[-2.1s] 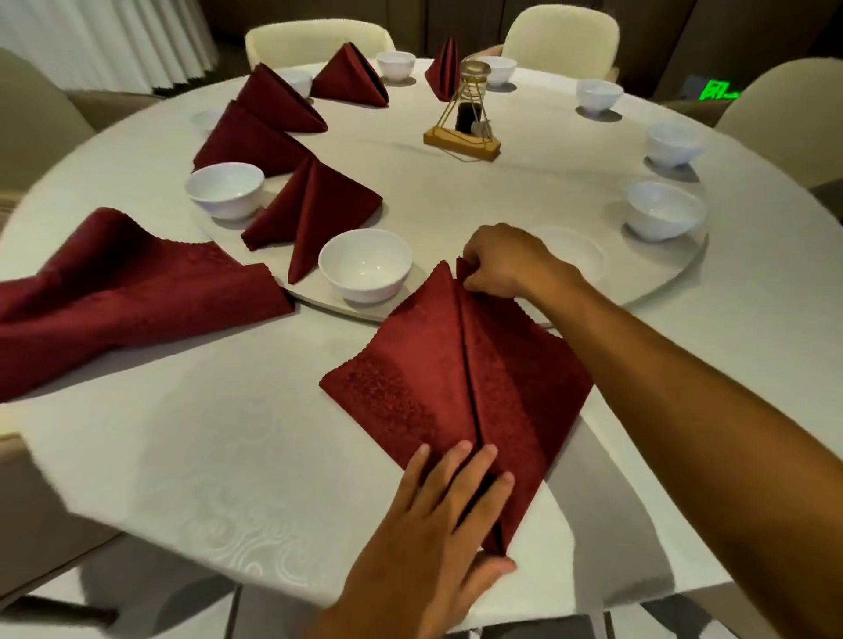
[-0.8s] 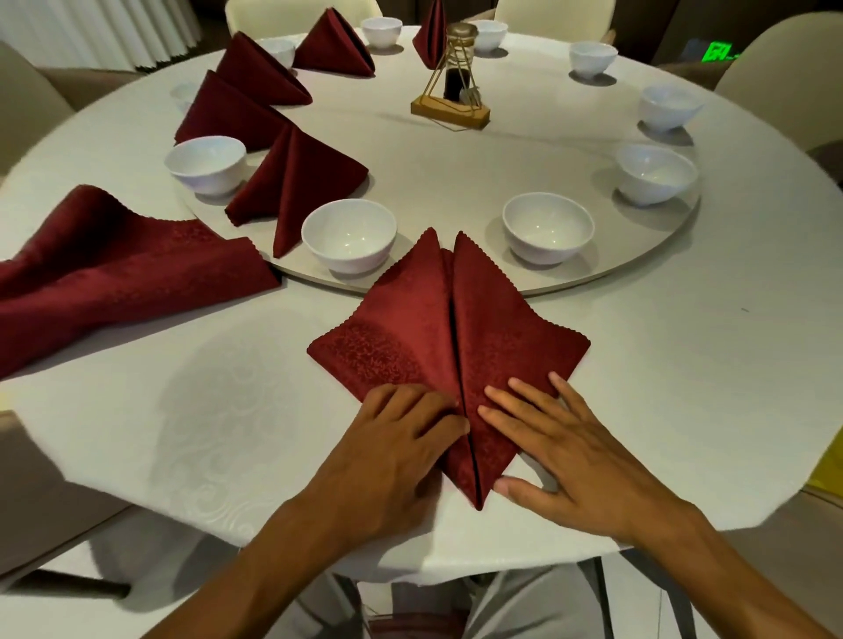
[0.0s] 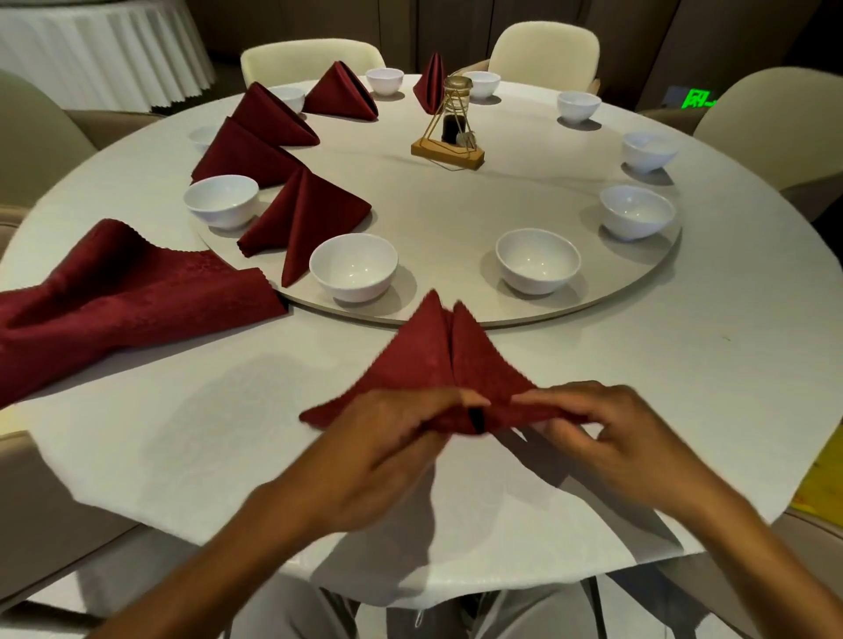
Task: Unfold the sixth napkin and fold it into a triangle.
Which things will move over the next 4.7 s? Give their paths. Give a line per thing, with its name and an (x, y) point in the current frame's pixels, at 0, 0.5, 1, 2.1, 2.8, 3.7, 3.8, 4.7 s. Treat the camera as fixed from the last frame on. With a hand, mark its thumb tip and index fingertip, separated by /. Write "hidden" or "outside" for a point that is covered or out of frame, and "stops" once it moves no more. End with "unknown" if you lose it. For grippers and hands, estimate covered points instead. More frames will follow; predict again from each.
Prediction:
dark red cloth napkin: (441, 369) (451, 452) (438, 470) (438, 477) (440, 466) (446, 466) (441, 467) (463, 411)
left hand: (456, 432)/(506, 409) (428, 351)/(444, 355) (426, 351)/(433, 337) (416, 363)/(412, 331) (395, 363)/(398, 354) (378, 438)/(398, 425) (366, 490)/(386, 477) (309, 448)/(319, 424)
right hand: (537, 421)/(508, 395) (524, 402)/(528, 415) (448, 348)/(449, 327) (462, 397)/(471, 351) (475, 363)/(479, 358) (520, 444)/(513, 432) (516, 492)/(507, 486) (472, 505)/(484, 452)

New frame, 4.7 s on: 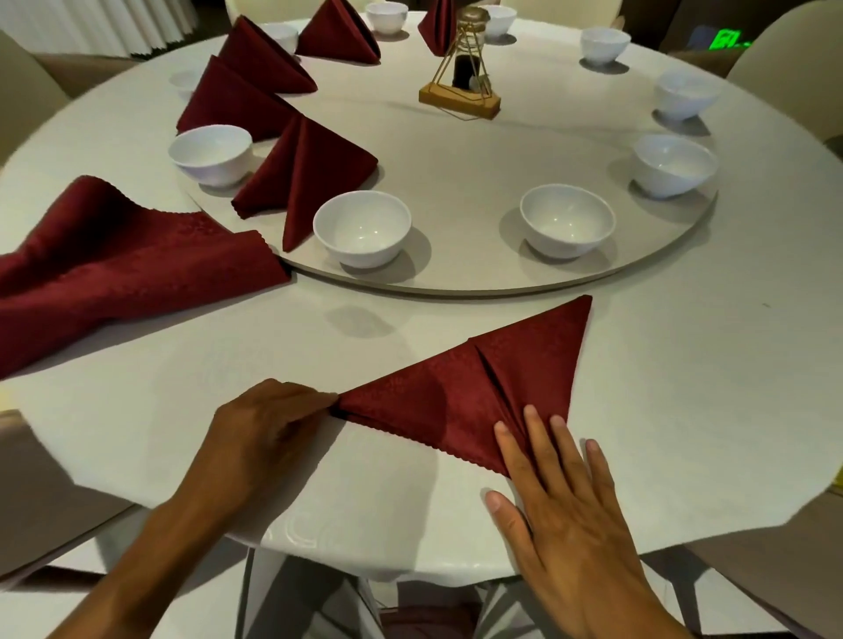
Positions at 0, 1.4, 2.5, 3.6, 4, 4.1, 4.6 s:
dark red cloth napkin: (487, 389) (519, 401) (486, 382) (482, 383) (480, 381) (479, 381) (489, 384)
left hand: (321, 429)/(331, 403) (507, 386)/(517, 339) (488, 336)/(497, 331) (457, 405)/(456, 347) (405, 445)/(412, 419) (414, 437)/(412, 410) (454, 395)/(456, 344)
right hand: (499, 489)/(509, 431) (553, 320)/(561, 289) (504, 445)/(523, 387) (528, 425)/(519, 357) (582, 420)/(568, 406) (589, 423)/(571, 398) (552, 387)/(554, 335)

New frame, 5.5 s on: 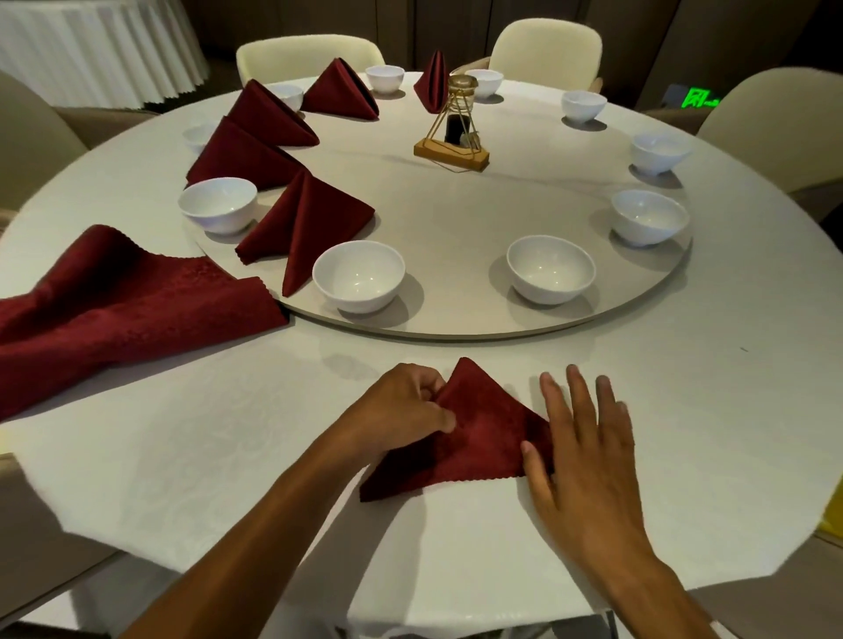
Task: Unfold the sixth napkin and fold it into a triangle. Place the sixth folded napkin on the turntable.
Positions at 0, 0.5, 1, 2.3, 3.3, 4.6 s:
dark red cloth napkin: (474, 432) (482, 439) (470, 428) (462, 275) (448, 249) (207, 175)
left hand: (451, 425)/(448, 415) (458, 422)/(457, 366) (463, 431)/(463, 383) (459, 309)/(447, 303) (486, 397)/(467, 352) (165, 369)/(168, 369)
right hand: (533, 435)/(542, 379) (492, 439)/(477, 417) (484, 421)/(472, 392) (457, 228)/(479, 230) (488, 318)/(507, 313) (385, 364)/(400, 316)

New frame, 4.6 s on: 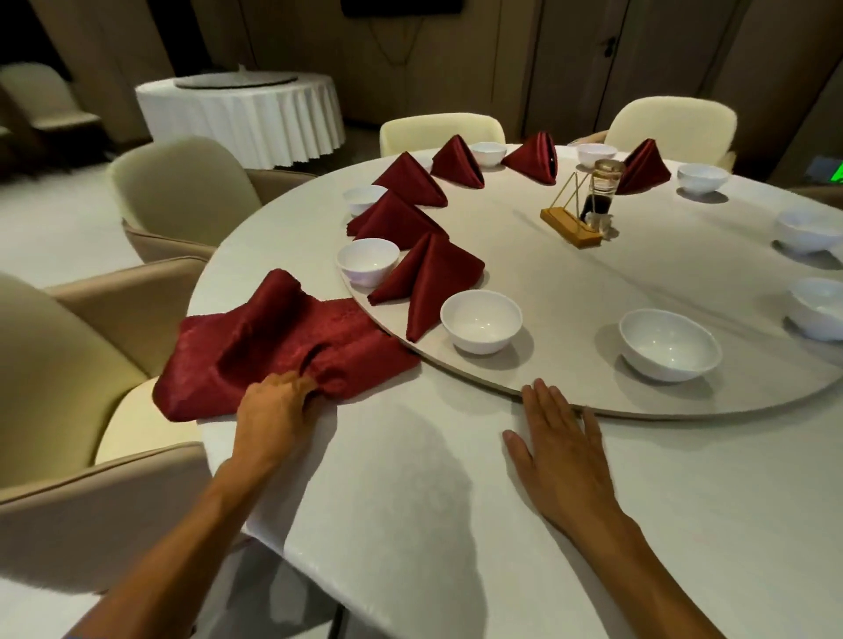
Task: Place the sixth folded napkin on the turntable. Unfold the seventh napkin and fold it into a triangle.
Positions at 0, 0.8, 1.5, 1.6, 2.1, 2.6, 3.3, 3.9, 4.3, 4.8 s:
dark red cloth napkin: (296, 349) (333, 406) (368, 471) (383, 470) (401, 471) (463, 522) (504, 531) (543, 568) (568, 596) (532, 579)
pile of dark red napkins: (191, 382) (181, 412) (193, 439) (198, 433) (225, 432) (354, 412) stops
left hand: (321, 396)/(321, 395) (332, 476)/(347, 464) (393, 472)/(392, 428) (382, 458)/(375, 418) (399, 397)/(401, 401) (412, 465)/(411, 425) (500, 505)/(498, 446) (602, 593)/(551, 468) (524, 527)/(536, 482) (471, 443)/(461, 431)
right hand: (514, 425)/(530, 380) (421, 416)/(434, 400) (489, 576)/(457, 593) (483, 572)/(454, 592) (501, 565)/(493, 580) (674, 540)/(631, 530) (625, 426)/(631, 393) (693, 437)/(726, 408) outside (630, 451)/(638, 446)

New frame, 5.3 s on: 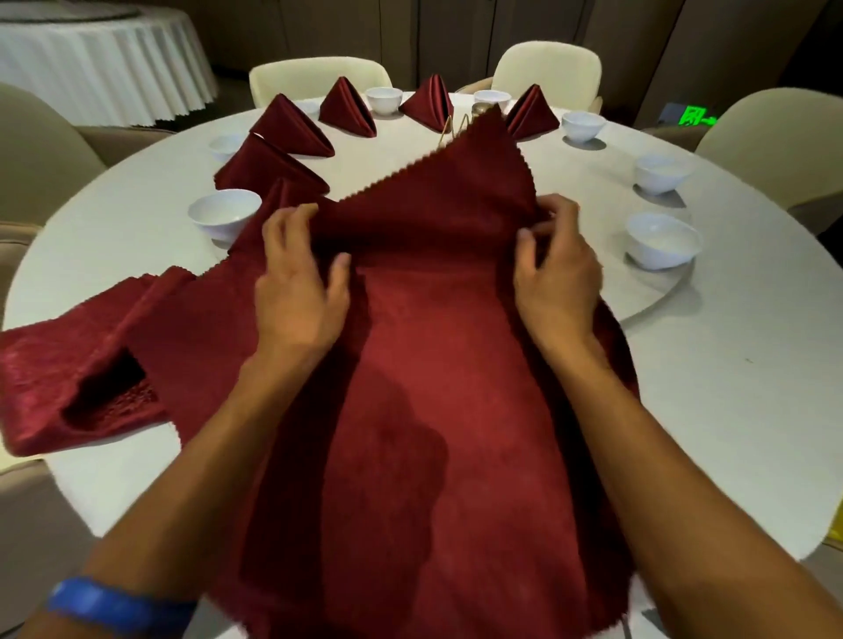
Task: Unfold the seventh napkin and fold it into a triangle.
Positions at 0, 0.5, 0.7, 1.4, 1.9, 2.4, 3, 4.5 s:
dark red cloth napkin: (421, 408) (408, 414) (410, 417) (440, 436) (441, 387) (446, 421) (431, 405) (418, 416)
round white turntable: (586, 184) (465, 213) (468, 213) (458, 218) stops
left hand: (351, 268)/(332, 229) (447, 454)/(439, 400) (456, 446)/(446, 394) (372, 599)/(370, 558) (371, 383)/(358, 352) (381, 558)/(397, 526) (403, 526)/(422, 495) (324, 364)/(336, 356)
right hand: (518, 244)/(528, 215) (574, 343)/(580, 319) (579, 332)/(578, 322) (551, 616)/(534, 569) (605, 342)/(605, 330) (586, 528)/(570, 526) (432, 357)/(444, 324) (435, 323)/(450, 294)

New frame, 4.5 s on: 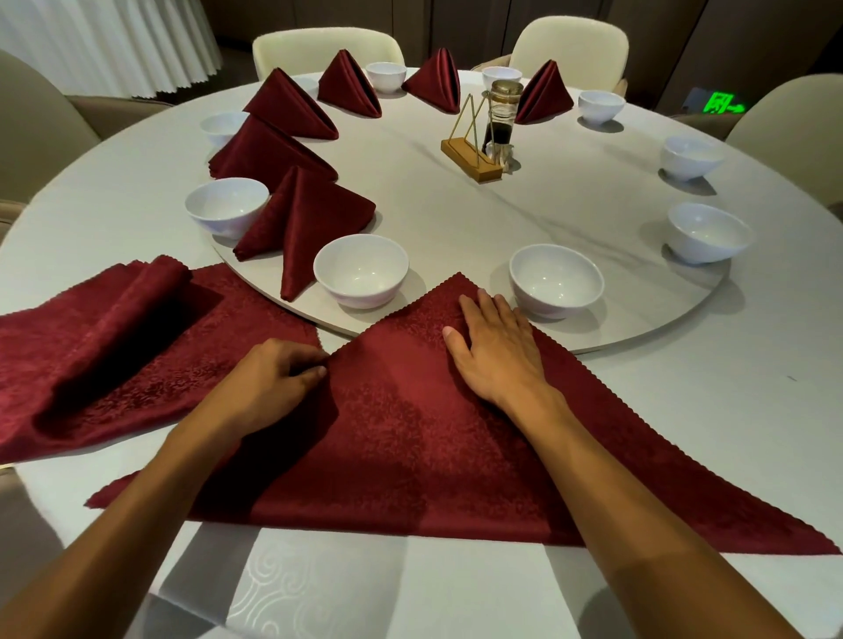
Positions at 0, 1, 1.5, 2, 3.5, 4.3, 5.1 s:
dark red cloth napkin: (428, 428) (452, 417) (457, 418) (452, 429) (502, 439) (493, 442) (493, 440)
left hand: (326, 369)/(340, 360) (451, 533)/(446, 475) (466, 533)/(460, 463) (145, 498)/(170, 450) (332, 401)/(326, 367) (417, 520)/(424, 478) (473, 550)/(452, 470)
right hand: (449, 326)/(466, 294) (557, 531)/(555, 454) (501, 504)/(520, 431) (481, 509)/(497, 432) (473, 545)/(467, 541) (485, 564)/(477, 548) (589, 588)/(550, 529)

